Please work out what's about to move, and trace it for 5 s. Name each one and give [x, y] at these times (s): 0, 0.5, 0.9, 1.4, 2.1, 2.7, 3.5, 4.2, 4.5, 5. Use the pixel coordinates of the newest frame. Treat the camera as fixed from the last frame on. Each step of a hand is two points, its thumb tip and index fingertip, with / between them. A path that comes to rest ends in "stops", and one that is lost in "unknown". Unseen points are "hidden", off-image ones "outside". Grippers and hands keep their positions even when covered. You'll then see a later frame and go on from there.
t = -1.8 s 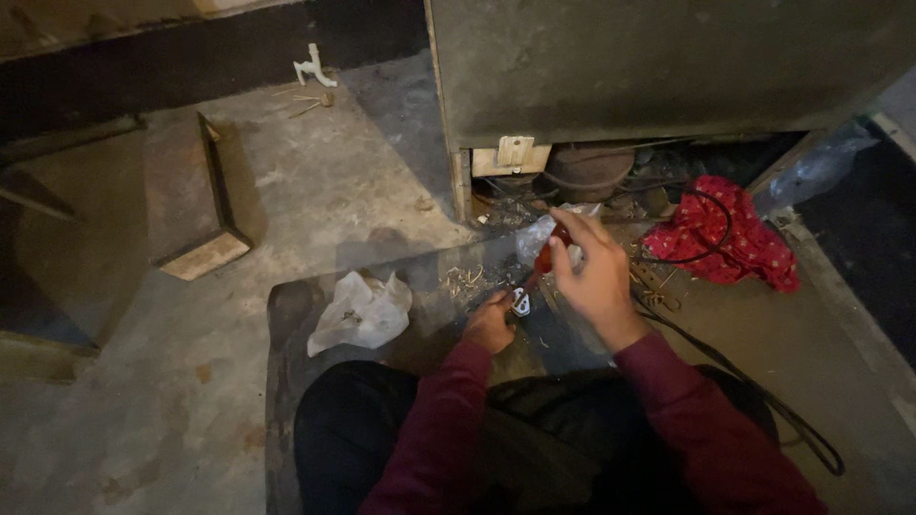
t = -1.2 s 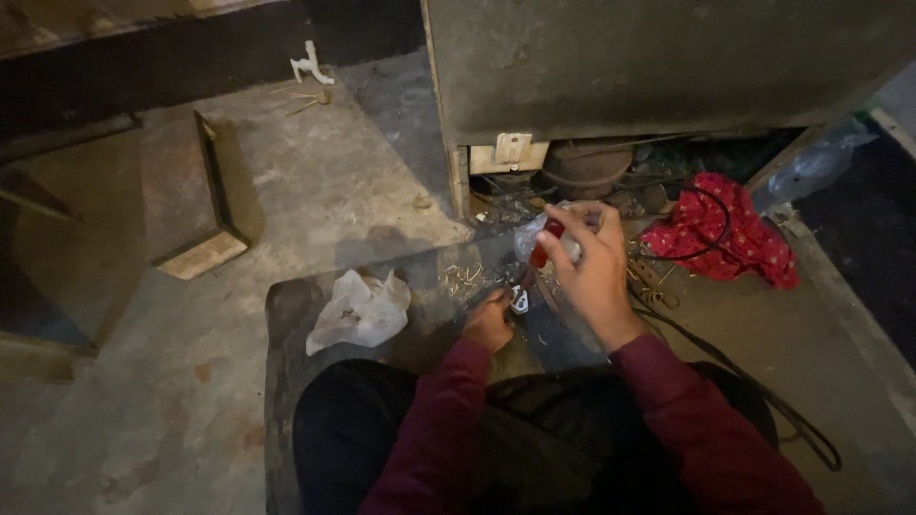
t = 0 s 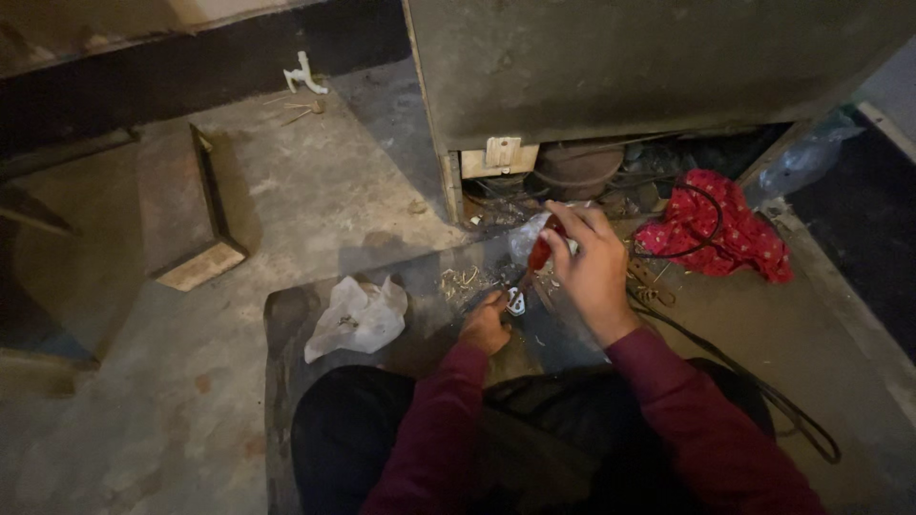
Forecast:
red-handled screwdriver: [534, 266] [532, 266] [533, 268] [612, 282] [608, 287] [596, 275] [573, 286] [560, 283] [549, 292] [589, 280]
left hand: [509, 329]/[507, 293] [508, 326]/[505, 292] [508, 326]/[507, 291] [518, 319]/[511, 301] [518, 312]/[506, 292] [503, 314]/[506, 292] [501, 313]/[507, 296] [499, 321]/[507, 302] [498, 317]/[504, 304] [506, 318]/[510, 300]
right hand: [547, 232]/[552, 204] [539, 239]/[541, 214] [552, 251]/[538, 226] [670, 263]/[679, 251] [608, 278]/[613, 278] [599, 269]/[611, 261] [566, 286]/[576, 275] [549, 286]/[557, 277] [539, 295]/[543, 287] [582, 278]/[593, 268]

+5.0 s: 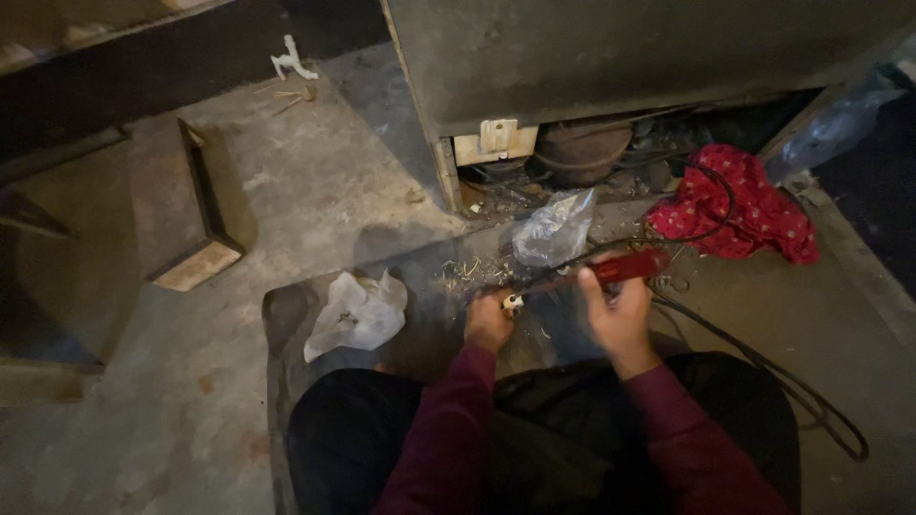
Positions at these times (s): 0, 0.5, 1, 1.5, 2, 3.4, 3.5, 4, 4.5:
red-handled screwdriver: [594, 273] [570, 281] [651, 262] [573, 274] [576, 274] [561, 272] [566, 275] [578, 271] [533, 297]
white plug with black cord: [512, 303] [517, 301] [518, 302] [527, 278] [321, 260] [382, 215] stops
white plastic bag: [356, 313] [356, 313] [356, 313] [356, 313] [356, 313] [444, 278] [437, 276] [332, 313] [350, 300]
clear plastic bag: [554, 229] [554, 229] [554, 229] [554, 229] [554, 229] [554, 229] [554, 229] [554, 229] [536, 254]
left hand: [510, 311]/[514, 292] [512, 310]/[515, 290] [512, 311]/[514, 295] [524, 277]/[518, 257] [336, 272]/[326, 269] [540, 302]/[538, 275] [505, 265]/[502, 262] [389, 273]/[340, 266] [496, 307]/[508, 252]
right hand: [586, 272]/[598, 261] [558, 286]/[568, 275] [639, 255]/[652, 247] [561, 286]/[568, 264] [560, 278]/[574, 263] [563, 291]/[571, 262] [565, 294]/[572, 266] [576, 287]/[585, 258] [539, 313]/[527, 288]

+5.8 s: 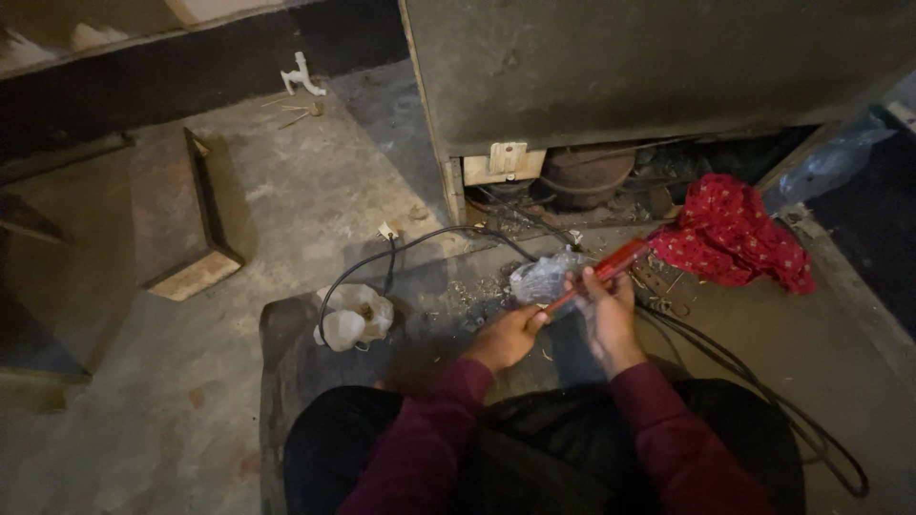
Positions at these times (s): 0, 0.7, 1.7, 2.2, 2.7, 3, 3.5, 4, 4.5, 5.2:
red-handled screwdriver: [590, 279] [547, 315] [537, 269] [527, 265] [519, 248] [519, 249] [544, 292] [558, 373] [536, 346] [536, 346]
clear plastic bag: [547, 279] [585, 290] [727, 323] stops
red patterned cloth: [730, 236] [730, 236] [730, 236] [730, 236] [730, 236] [730, 236] [730, 236] [730, 236] [730, 236] [729, 217]
left hand: [544, 319]/[545, 318] [504, 289]/[515, 279] [508, 292]/[498, 245] [494, 262]/[475, 210] [469, 176]/[433, 168] [474, 169]/[436, 167] [514, 302]/[486, 257] [538, 351]/[557, 300] [595, 312]/[611, 263] [642, 294]/[640, 243]
right hand: [590, 274]/[602, 263] [551, 336]/[556, 328] [541, 297]/[544, 272] [531, 292]/[537, 257] [526, 282]/[528, 246] [523, 272]/[530, 242] [545, 317]/[555, 293] [548, 341]/[552, 315] [607, 287]/[620, 263] [670, 248]/[675, 245]

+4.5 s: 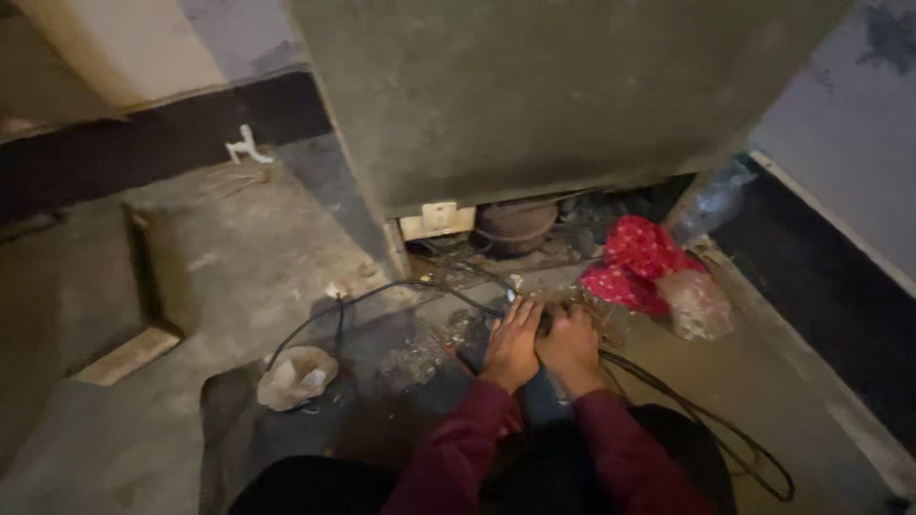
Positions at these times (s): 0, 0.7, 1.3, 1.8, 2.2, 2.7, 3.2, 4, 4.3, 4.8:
red patterned cloth: [637, 265] [638, 252] [466, 358] [471, 341] [477, 337] [476, 341] [446, 277] [435, 271] stops
left hand: [530, 352]/[540, 304] [573, 330]/[566, 282] [454, 338]/[458, 317] [470, 348]/[472, 334] [467, 355]/[461, 338] [471, 372]/[461, 340] [447, 341]/[435, 291] [430, 326]/[419, 281] stops
right hand: [540, 326]/[550, 303] [594, 285]/[599, 281] [465, 343]/[469, 318] [485, 352]/[482, 323] [493, 354]/[496, 328] [493, 357]/[489, 329] [468, 311]/[445, 283] [450, 284]/[456, 275] [451, 288]/[446, 272] [452, 286]/[454, 276]

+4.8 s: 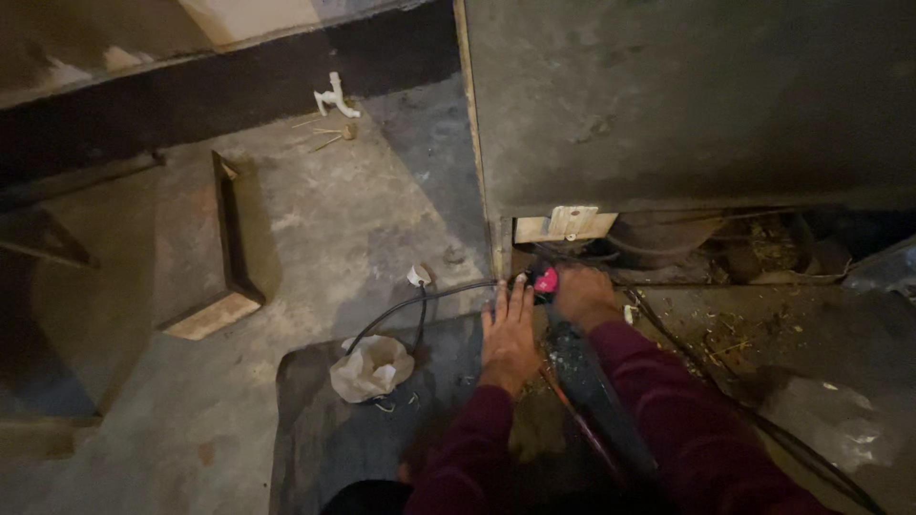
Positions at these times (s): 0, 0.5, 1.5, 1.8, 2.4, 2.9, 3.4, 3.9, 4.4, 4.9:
red patterned cloth: [547, 279] [545, 274] [526, 274] [519, 264] [539, 277] [552, 275] [547, 270] [570, 303] [546, 265] [540, 272]
left hand: [534, 348]/[525, 283] [534, 352]/[520, 291] [531, 346]/[517, 290] [528, 343]/[516, 288] [529, 351]/[506, 294] [535, 355]/[507, 299] [534, 346]/[511, 286] [537, 346]/[510, 289] [535, 343]/[501, 290] [539, 348]/[512, 291]
right hand: [561, 293]/[561, 280] [559, 287]/[565, 284] [525, 281]/[528, 261] [517, 277]/[521, 269] [536, 301]/[539, 282] [553, 309]/[543, 276] [523, 292]/[537, 290] [550, 302]/[555, 291] [538, 281]/[536, 255] [530, 277]/[548, 286]

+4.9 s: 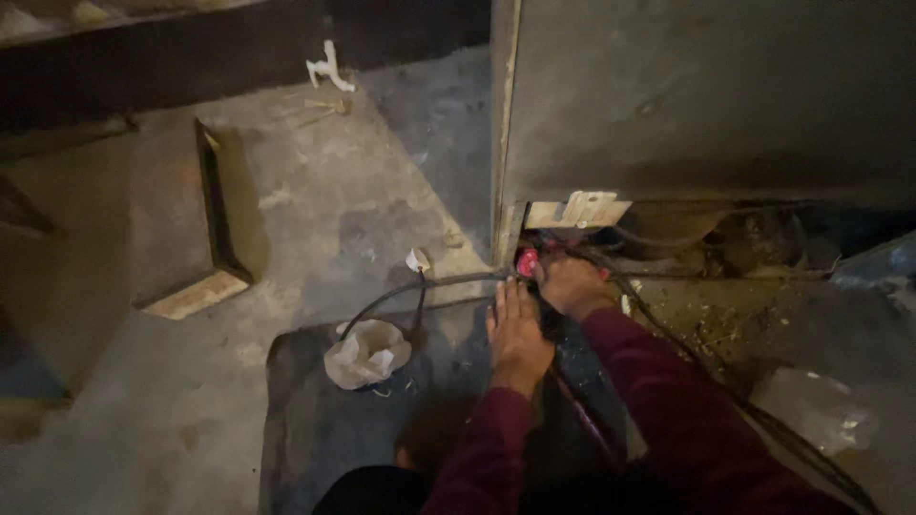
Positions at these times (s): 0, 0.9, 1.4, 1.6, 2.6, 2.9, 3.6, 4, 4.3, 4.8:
red patterned cloth: [544, 263] [550, 261] [582, 262] [582, 260] [564, 282] [564, 268] [535, 258] [571, 264] [596, 283] [579, 288]
left hand: [543, 340]/[518, 281] [555, 341]/[517, 284] [545, 339]/[522, 285] [550, 341]/[522, 285] [539, 326]/[498, 283] [537, 336]/[498, 288] [536, 331]/[501, 279] [551, 339]/[524, 279] [548, 332]/[527, 280] [546, 330]/[514, 276]
right hand: [534, 268]/[551, 277] [542, 282]/[534, 262] [539, 268]/[562, 263] [544, 269]/[569, 258] [549, 298]/[557, 296] [557, 301]/[544, 270] [532, 270]/[528, 271] [575, 276]/[577, 270] [558, 287]/[586, 262] [535, 285]/[540, 283]

